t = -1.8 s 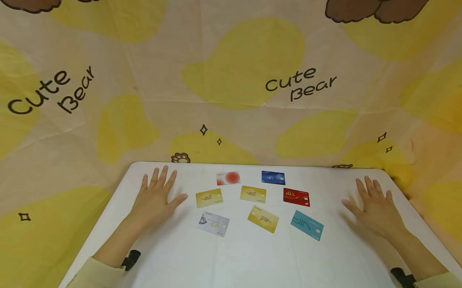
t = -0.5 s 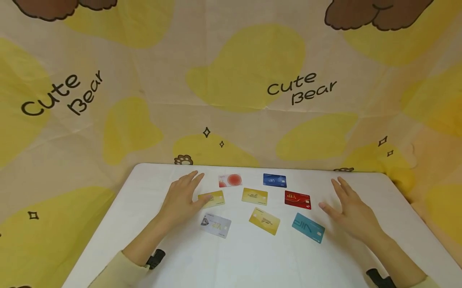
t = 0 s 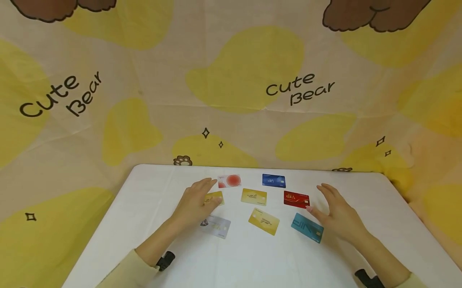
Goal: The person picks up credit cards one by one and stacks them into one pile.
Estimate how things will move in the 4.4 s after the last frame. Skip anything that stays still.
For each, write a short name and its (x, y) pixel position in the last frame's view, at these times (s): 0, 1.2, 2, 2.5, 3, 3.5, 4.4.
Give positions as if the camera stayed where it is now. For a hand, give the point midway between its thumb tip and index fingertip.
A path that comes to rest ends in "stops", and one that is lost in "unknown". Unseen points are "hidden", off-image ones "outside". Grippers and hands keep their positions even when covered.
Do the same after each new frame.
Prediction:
left hand: (216, 191) (242, 204) (253, 215) (253, 217) (253, 218) (251, 217) (247, 217)
right hand: (310, 198) (281, 216) (273, 226) (272, 229) (272, 228) (273, 226) (272, 218)

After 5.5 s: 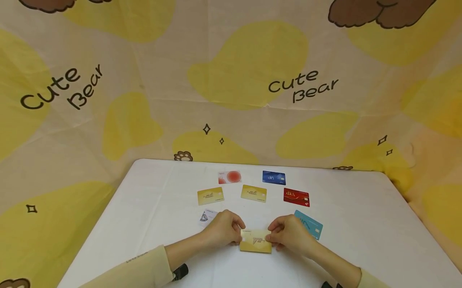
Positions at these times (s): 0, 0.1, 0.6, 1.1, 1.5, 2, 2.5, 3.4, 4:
left hand: (240, 238) (241, 239) (241, 243) (241, 244) (240, 244) (235, 236) (220, 223) (202, 204) (203, 210)
right hand: (264, 238) (264, 239) (264, 243) (264, 245) (264, 244) (265, 237) (261, 223) (244, 212) (229, 218)

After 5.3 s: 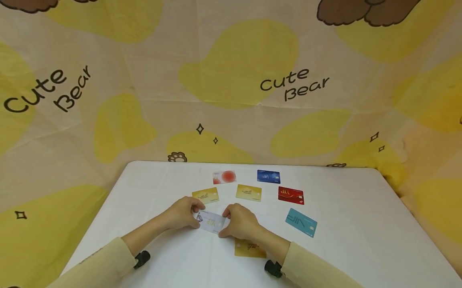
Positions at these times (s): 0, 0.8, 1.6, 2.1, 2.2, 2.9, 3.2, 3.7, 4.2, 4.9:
silver VIP card: (210, 222) (207, 225) (205, 225) (209, 223) (212, 223) (223, 223) (232, 226) (244, 236) (248, 243) (249, 246)
left hand: (199, 219) (197, 221) (193, 214) (198, 214) (200, 214) (211, 216) (220, 220) (231, 231) (235, 237) (234, 242)
right hand: (218, 228) (218, 226) (217, 220) (221, 217) (224, 217) (235, 215) (244, 218) (254, 228) (258, 236) (259, 242)

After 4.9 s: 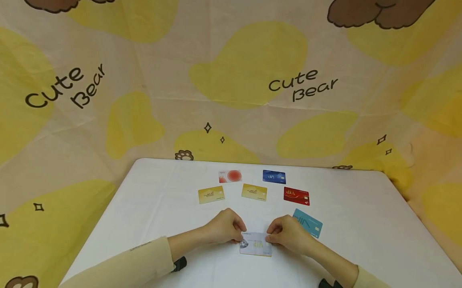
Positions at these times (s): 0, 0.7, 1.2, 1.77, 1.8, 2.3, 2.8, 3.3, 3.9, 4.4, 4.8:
left hand: (240, 239) (238, 239) (237, 238) (237, 239) (237, 239) (240, 231) (242, 211) (254, 200) (271, 200) (279, 203) (284, 203)
right hand: (264, 240) (264, 241) (264, 241) (263, 241) (264, 241) (266, 237) (275, 224) (290, 216) (309, 213) (318, 218) (319, 220)

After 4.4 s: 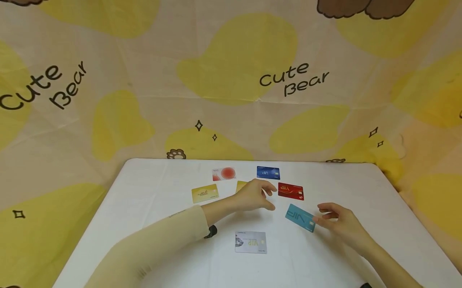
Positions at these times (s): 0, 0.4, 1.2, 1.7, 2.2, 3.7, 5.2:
left hand: (273, 200) (279, 199) (284, 207) (289, 211) (290, 212) (289, 212) (287, 209)
right hand: (313, 213) (314, 216) (311, 223) (310, 224) (310, 225) (316, 222) (311, 213)

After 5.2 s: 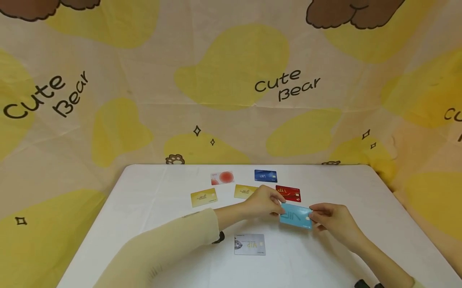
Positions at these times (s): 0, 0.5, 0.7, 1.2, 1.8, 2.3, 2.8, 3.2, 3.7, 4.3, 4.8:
teal VIP card: (295, 215) (288, 215) (285, 216) (275, 219) (265, 221) (259, 225) (254, 231) (251, 236) (250, 240) stops
left hand: (284, 210) (275, 209) (272, 209) (262, 213) (252, 216) (245, 221) (240, 227) (238, 232) (237, 236) (236, 239) (235, 239)
right hand: (308, 213) (299, 212) (296, 212) (287, 215) (276, 216) (269, 219) (263, 226) (260, 232) (258, 237) stops

